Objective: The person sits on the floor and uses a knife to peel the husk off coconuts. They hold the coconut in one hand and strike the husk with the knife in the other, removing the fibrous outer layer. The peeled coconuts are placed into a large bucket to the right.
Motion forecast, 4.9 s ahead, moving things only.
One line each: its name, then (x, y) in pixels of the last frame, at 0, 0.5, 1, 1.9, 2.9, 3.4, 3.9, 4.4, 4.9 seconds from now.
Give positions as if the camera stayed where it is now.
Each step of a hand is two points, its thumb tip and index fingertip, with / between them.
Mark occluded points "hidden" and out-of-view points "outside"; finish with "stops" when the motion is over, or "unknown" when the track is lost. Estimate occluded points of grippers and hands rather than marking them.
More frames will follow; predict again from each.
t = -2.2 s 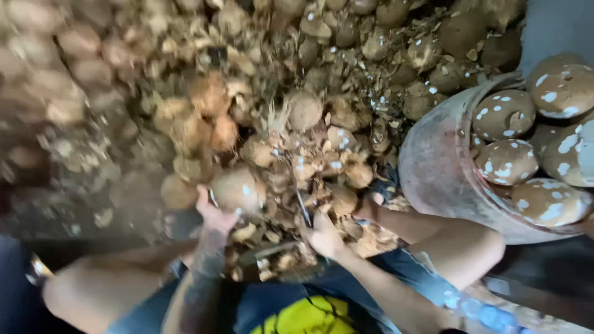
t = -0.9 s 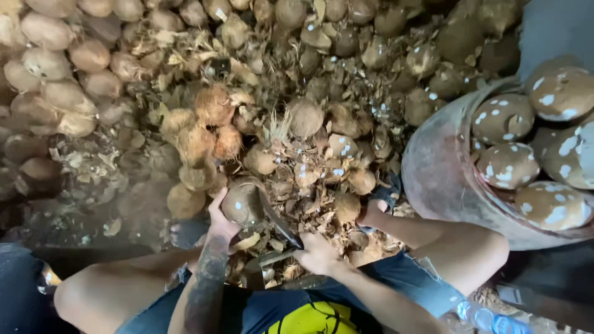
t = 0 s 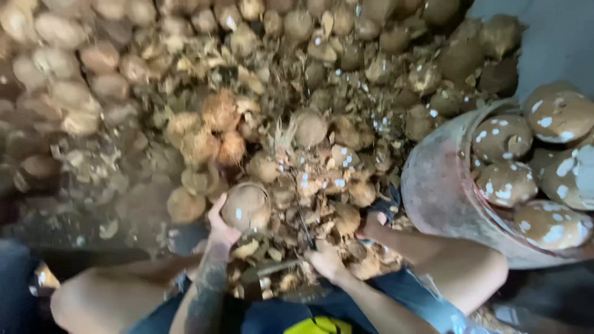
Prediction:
curved machete knife: (303, 221) (275, 223) (271, 231) (309, 219) (278, 237) (282, 233) (298, 217) (294, 209) (287, 240)
left hand: (224, 190)/(239, 190) (231, 194)/(243, 194) (244, 191)/(246, 194) (216, 194)/(237, 188) (227, 201)/(238, 199) (236, 207)/(238, 196) (219, 199)/(232, 190) (216, 187)/(235, 184) (210, 198)/(226, 188)
right hand: (296, 259)/(300, 259) (289, 263)/(290, 252) (295, 267)/(296, 254) (303, 251)/(309, 246) (285, 272)/(294, 273) (296, 267)/(294, 263) (290, 290)/(296, 288) (295, 260)/(299, 257) (286, 268)/(290, 272)

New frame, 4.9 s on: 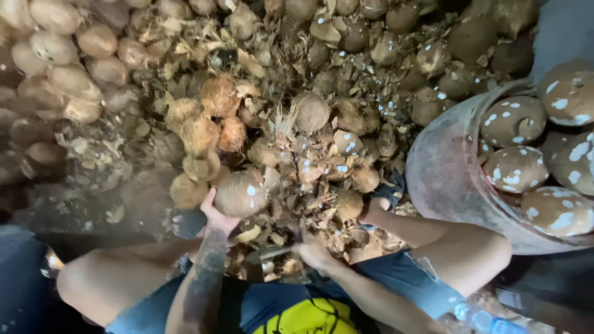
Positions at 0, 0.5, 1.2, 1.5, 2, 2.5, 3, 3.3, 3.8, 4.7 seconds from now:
curved machete knife: (293, 227) (344, 245) (267, 217) (288, 204) (284, 217) (293, 214) (291, 202) (273, 236) (282, 263) (288, 214)
smooth brown coconut with white spots: (241, 194) (247, 193) (245, 189) (238, 191) (251, 196) (242, 200) (242, 195) (249, 205) (253, 207) (255, 199)
left hand: (214, 190)/(230, 179) (234, 194)/(235, 186) (221, 184)/(234, 181) (210, 186)/(228, 178) (240, 186)/(246, 187) (217, 186)/(235, 191) (217, 186)/(237, 182) (232, 193)/(245, 193) (237, 191)/(252, 194) (242, 187)/(250, 188)
right hand: (292, 255)/(297, 259) (295, 255)/(296, 253) (293, 254)/(291, 242) (296, 243)/(308, 243) (306, 253)/(306, 239) (307, 252)/(307, 236) (304, 247)/(304, 235) (296, 262)/(301, 248) (300, 268)/(299, 248) (302, 255)/(299, 234)

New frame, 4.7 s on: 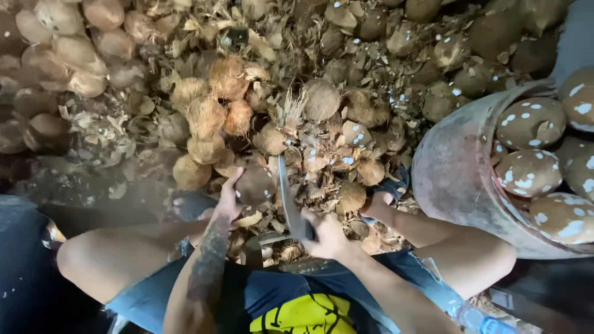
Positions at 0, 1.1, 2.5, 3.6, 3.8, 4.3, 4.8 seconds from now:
curved machete knife: (289, 202) (343, 114) hidden (342, 124) stops
smooth brown coconut with white spots: (255, 186) (259, 183) (37, 295) (66, 275) (66, 275) hidden hidden
left hand: (244, 173)/(251, 174) (246, 168)/(255, 170) outside/(53, 299) outside/(20, 277) outside (193, 115)/(216, 137) (228, 117)/(197, 113)
right hand: (299, 245)/(298, 224) (337, 134)/(351, 124) (49, 310)/(37, 276) (44, 232)/(25, 221) (99, 138)/(83, 121) (348, 111)/(350, 110) (332, 177)/(331, 174)

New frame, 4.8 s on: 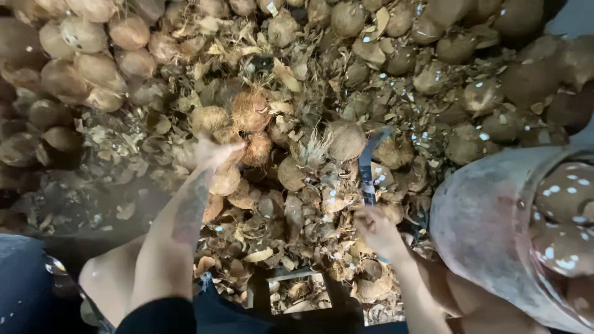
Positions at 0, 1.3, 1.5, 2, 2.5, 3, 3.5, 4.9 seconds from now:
curved machete knife: (366, 165) (366, 165) (366, 165) (366, 165) (366, 165) (366, 165) (369, 163) (314, 265)
fibrous husked coconut: (226, 146) (296, 233) (297, 240) (288, 239) (285, 251) (285, 232) (268, 218) (262, 215)
left hand: (249, 152)/(217, 142) (282, 202)/(302, 200) (300, 228)/(294, 204) (276, 216)/(290, 213) (278, 214)/(294, 216) (270, 211)/(287, 206) (241, 205)/(263, 199) (233, 209)/(250, 203)
right hand: (353, 225)/(352, 221) (297, 277)/(301, 226) (309, 230)/(323, 216) (322, 225)/(310, 221) (306, 225)/(293, 240) (335, 205)/(319, 206) (358, 195)/(386, 173) (316, 286)/(328, 302)

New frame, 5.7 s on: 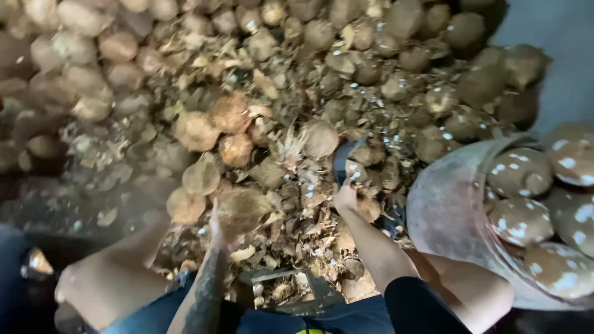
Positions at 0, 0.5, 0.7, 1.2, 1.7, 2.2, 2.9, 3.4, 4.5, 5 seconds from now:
curved machete knife: (341, 162) (336, 181) stops
fibrous husked coconut: (241, 212) (251, 214) (259, 231) (272, 231) (266, 263) (273, 222) (271, 252) (276, 237) (277, 213) (283, 204)
left hand: (219, 199)/(238, 197) (227, 201)/(255, 215) (263, 216)/(283, 227) (262, 212)/(277, 226) (282, 237)/(293, 220) (255, 210)/(278, 213) (282, 233)/(286, 229) (261, 238)/(292, 208) (265, 197)/(280, 200) (275, 190)/(285, 194)
right hand: (333, 186)/(347, 184) (310, 193)/(310, 188) (259, 258)/(257, 248) (256, 248)/(259, 257) (313, 181)/(301, 213) (320, 201)/(320, 205) (304, 190)/(302, 220) (379, 172)/(365, 176) (278, 225)/(276, 219) (293, 203)/(293, 201)

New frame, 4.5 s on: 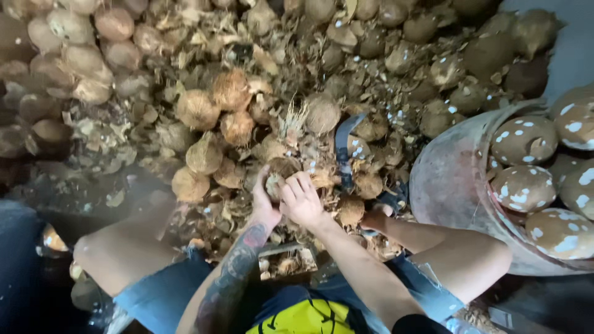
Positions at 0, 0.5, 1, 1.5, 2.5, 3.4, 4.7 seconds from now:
curved machete knife: (342, 146) (342, 146) (342, 146) (342, 146) (337, 136) (342, 165) (348, 256)
fibrous husked coconut: (281, 180) (287, 171) (284, 198) (253, 196) (239, 180) (245, 190) (254, 193)
left hand: (269, 165)/(285, 169) (279, 157)/(289, 162) (299, 206)/(297, 180) (241, 182)/(255, 174) (238, 174)/(255, 176) (229, 178)/(244, 175) (241, 183)/(247, 181)
right hand: (283, 192)/(281, 186) (297, 169)/(297, 167) (311, 162)/(306, 164) (459, 127)/(445, 123) (344, 135)/(350, 137) (314, 212)/(318, 219) (294, 263)/(299, 268)

